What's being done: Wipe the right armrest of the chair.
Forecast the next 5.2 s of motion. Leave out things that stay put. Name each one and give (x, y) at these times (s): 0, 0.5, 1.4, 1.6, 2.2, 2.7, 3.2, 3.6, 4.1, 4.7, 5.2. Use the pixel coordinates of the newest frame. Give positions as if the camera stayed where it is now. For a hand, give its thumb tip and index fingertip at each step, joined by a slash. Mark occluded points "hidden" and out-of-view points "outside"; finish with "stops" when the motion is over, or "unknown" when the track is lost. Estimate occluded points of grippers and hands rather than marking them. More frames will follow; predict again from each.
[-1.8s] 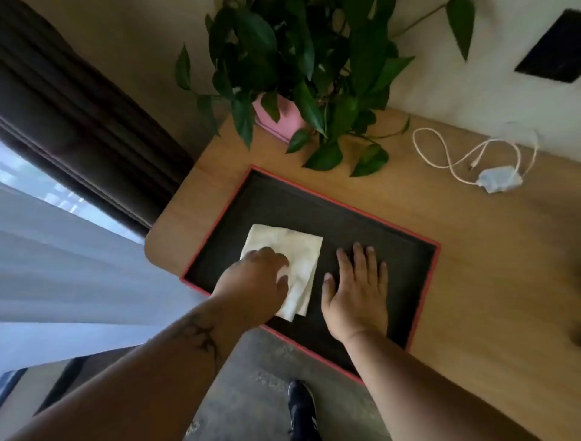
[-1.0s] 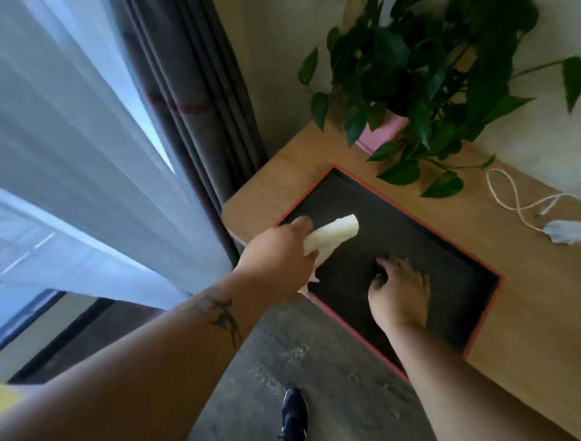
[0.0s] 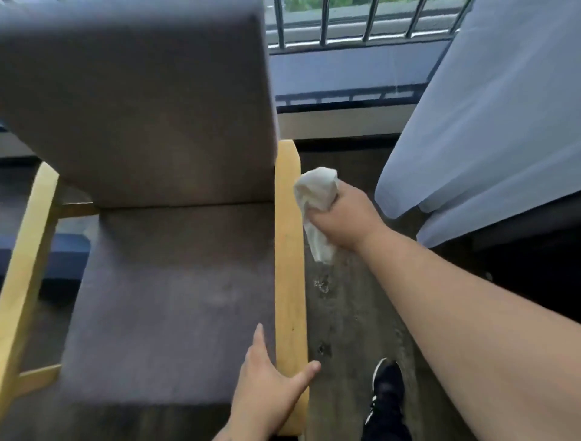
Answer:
white cloth rag: (318, 207) (296, 204) (293, 251) (292, 270) (289, 313) (287, 335) (294, 359) (295, 426) (295, 384) (273, 237) (296, 197)
left hand: (320, 360)/(254, 319) (312, 335)/(270, 301) (304, 207)/(301, 204) (306, 216)/(308, 213) (318, 253)/(301, 256) (319, 285)/(306, 284) (320, 280)/(309, 276) (320, 281)/(310, 275) (319, 276)/(314, 275) (277, 236)/(285, 237) (291, 212)/(313, 194)
right hand: (310, 205)/(310, 195) (281, 224)/(266, 200) (273, 277)/(264, 252) (268, 294)/(266, 266) (262, 318)/(273, 300) (272, 329)/(276, 319) (272, 365)/(280, 346) (262, 431)/(270, 416) (264, 395)/(278, 364) (298, 307)/(311, 302) (288, 349)/(312, 345)

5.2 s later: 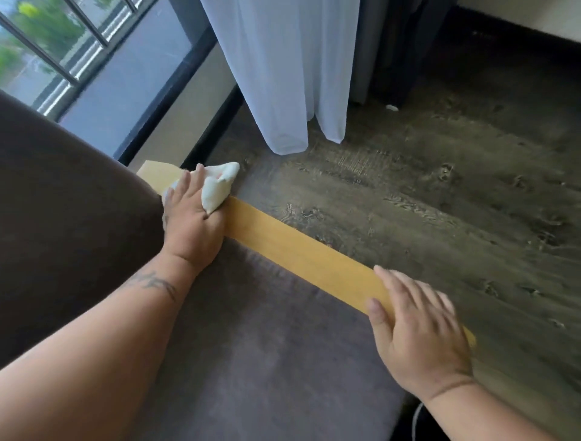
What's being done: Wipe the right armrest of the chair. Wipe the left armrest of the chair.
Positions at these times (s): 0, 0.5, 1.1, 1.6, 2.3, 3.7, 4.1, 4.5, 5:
white cloth rag: (205, 189) (271, 234) (373, 307) (369, 302) (450, 359) outside outside outside outside
left hand: (218, 204)/(217, 174) (297, 251)/(292, 216) (373, 265)/(376, 244) (323, 234)/(317, 225) (329, 241)/(326, 238) outside outside outside outside
right hand: (372, 297)/(380, 271) (370, 311)/(383, 267) (344, 375)/(384, 249) (374, 330)/(351, 293) (481, 389)/(430, 350) outside outside outside outside

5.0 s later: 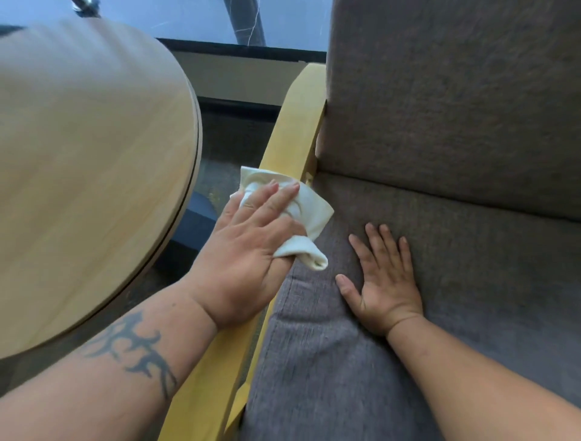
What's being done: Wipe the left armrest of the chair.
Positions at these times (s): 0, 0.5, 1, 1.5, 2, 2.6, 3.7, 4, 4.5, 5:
white cloth rag: (285, 214) (270, 264) (248, 312) (228, 245) (251, 273) (210, 386) outside outside outside outside
left hand: (295, 249)/(309, 235) (273, 304)/(294, 279) (236, 324)/(264, 339) (194, 219)/(209, 241) (228, 292)/(255, 249) (187, 415)/(217, 386) outside outside outside outside
right hand: (339, 275)/(354, 236) (264, 336)/(283, 294) (265, 335)/(289, 289) (264, 333)/(282, 286) (264, 333)/(283, 286) (256, 341)/(284, 283) (245, 431)/(252, 369) (246, 433)/(253, 371) stops

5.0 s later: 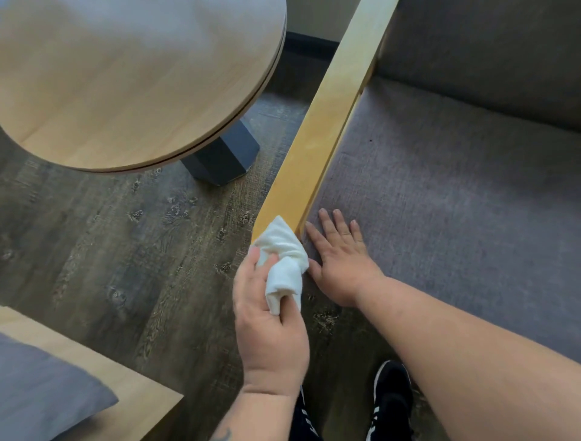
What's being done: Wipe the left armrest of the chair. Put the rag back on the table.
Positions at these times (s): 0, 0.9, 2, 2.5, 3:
left hand: (284, 286)/(276, 249) outside/(563, 81) unknown

